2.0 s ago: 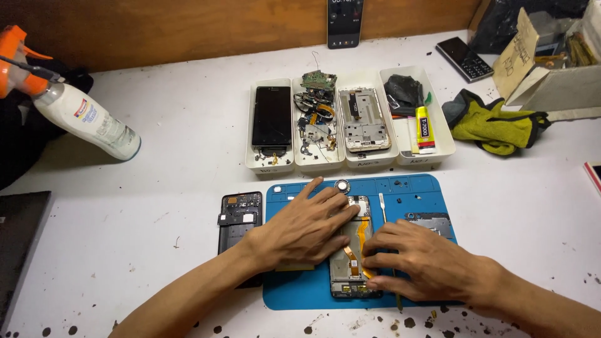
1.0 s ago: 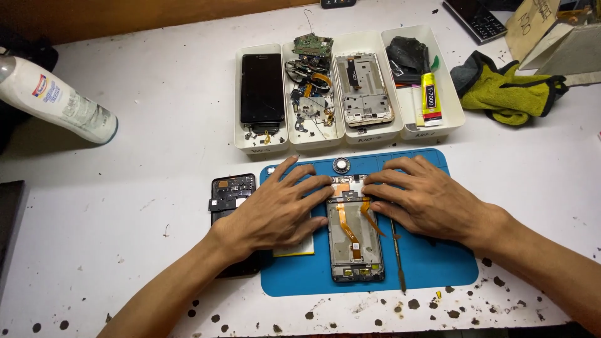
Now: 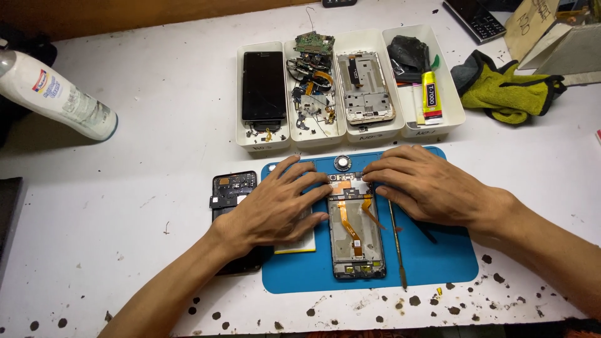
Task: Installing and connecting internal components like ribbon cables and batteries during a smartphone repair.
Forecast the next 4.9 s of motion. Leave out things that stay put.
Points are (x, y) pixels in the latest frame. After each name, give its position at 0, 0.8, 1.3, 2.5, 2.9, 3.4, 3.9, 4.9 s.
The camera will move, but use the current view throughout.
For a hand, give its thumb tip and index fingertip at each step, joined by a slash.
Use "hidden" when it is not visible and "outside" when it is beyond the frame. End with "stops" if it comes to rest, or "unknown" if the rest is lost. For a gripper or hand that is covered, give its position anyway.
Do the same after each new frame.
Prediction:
small black precision screwdriver: (423, 230) (409, 211) (409, 215) (399, 168) (374, 162) (367, 161) (374, 159) (361, 160)
left hand: (328, 215)/(333, 189) (280, 188)/(278, 182) (290, 202)/(298, 184) (328, 202)/(331, 171) (340, 196)/(340, 170) stops
right hand: (376, 189)/(365, 182) (402, 223)/(406, 215) (409, 241)/(407, 229) (404, 185)/(400, 174) (380, 167)/(383, 167) (375, 164)/(375, 164) (380, 163)/(381, 156) (368, 162)/(373, 163)

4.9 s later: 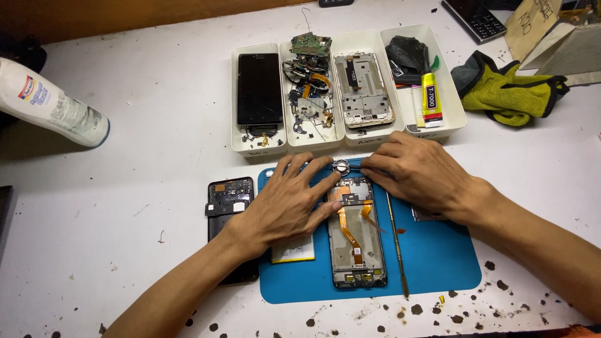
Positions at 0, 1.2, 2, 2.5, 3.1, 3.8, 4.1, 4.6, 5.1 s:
small black precision screwdriver: (360, 168) (364, 166) (391, 170) (369, 159) (316, 154) (316, 154) (315, 154) (354, 156) (388, 159)
left hand: (339, 202)/(338, 176) (338, 201)/(339, 177) (315, 191)/(321, 169) (267, 193)/(268, 177) (271, 197)/(272, 186) (270, 197)/(272, 188) (270, 197)/(272, 188) (272, 197)/(276, 186) (312, 218)/(319, 203)
right hand: (367, 169)/(372, 170) (372, 169)/(374, 168) (393, 173)/(379, 165) (376, 169)/(364, 152) (320, 154)/(315, 149) (320, 154)/(315, 149) (321, 153)/(316, 148) (358, 157)/(351, 150) (397, 157)/(392, 147)

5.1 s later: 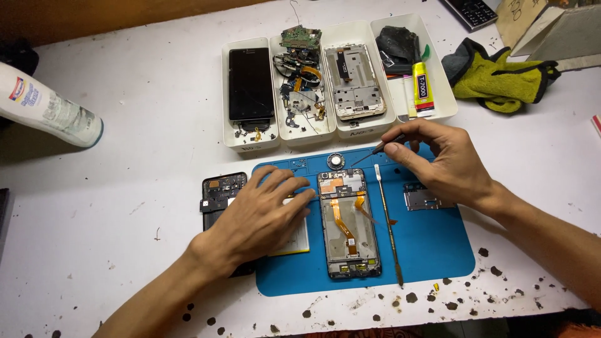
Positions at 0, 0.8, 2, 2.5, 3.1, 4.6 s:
small black precision screwdriver: (379, 148) (390, 157) stops
orange ribbon cable: (364, 211) (364, 211) (364, 211) (364, 211) (364, 211) (361, 227)
left hand: (306, 210)/(313, 195) (346, 229)/(342, 185) (355, 236)/(348, 188) (358, 243)/(355, 196) (361, 247)/(356, 199) (354, 260)/(362, 216)
right hand: (389, 146)/(383, 136) (399, 158)/(394, 150) stops

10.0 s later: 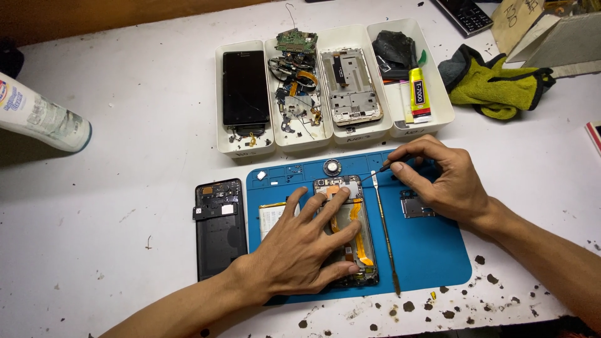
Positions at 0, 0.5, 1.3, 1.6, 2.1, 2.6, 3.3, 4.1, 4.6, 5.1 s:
small black precision screwdriver: (386, 167) (385, 167) (384, 167) (384, 168) (383, 168) (382, 170) (373, 171) (366, 171) stops
right hand: (395, 169)/(389, 157) (395, 169)/(390, 157) (394, 169)/(389, 157) (393, 169)/(389, 157) (392, 170)/(388, 156) (390, 174)/(387, 159) (377, 177)/(365, 156) (369, 173)/(350, 151) (370, 178)/(363, 162) (367, 180)/(359, 165)

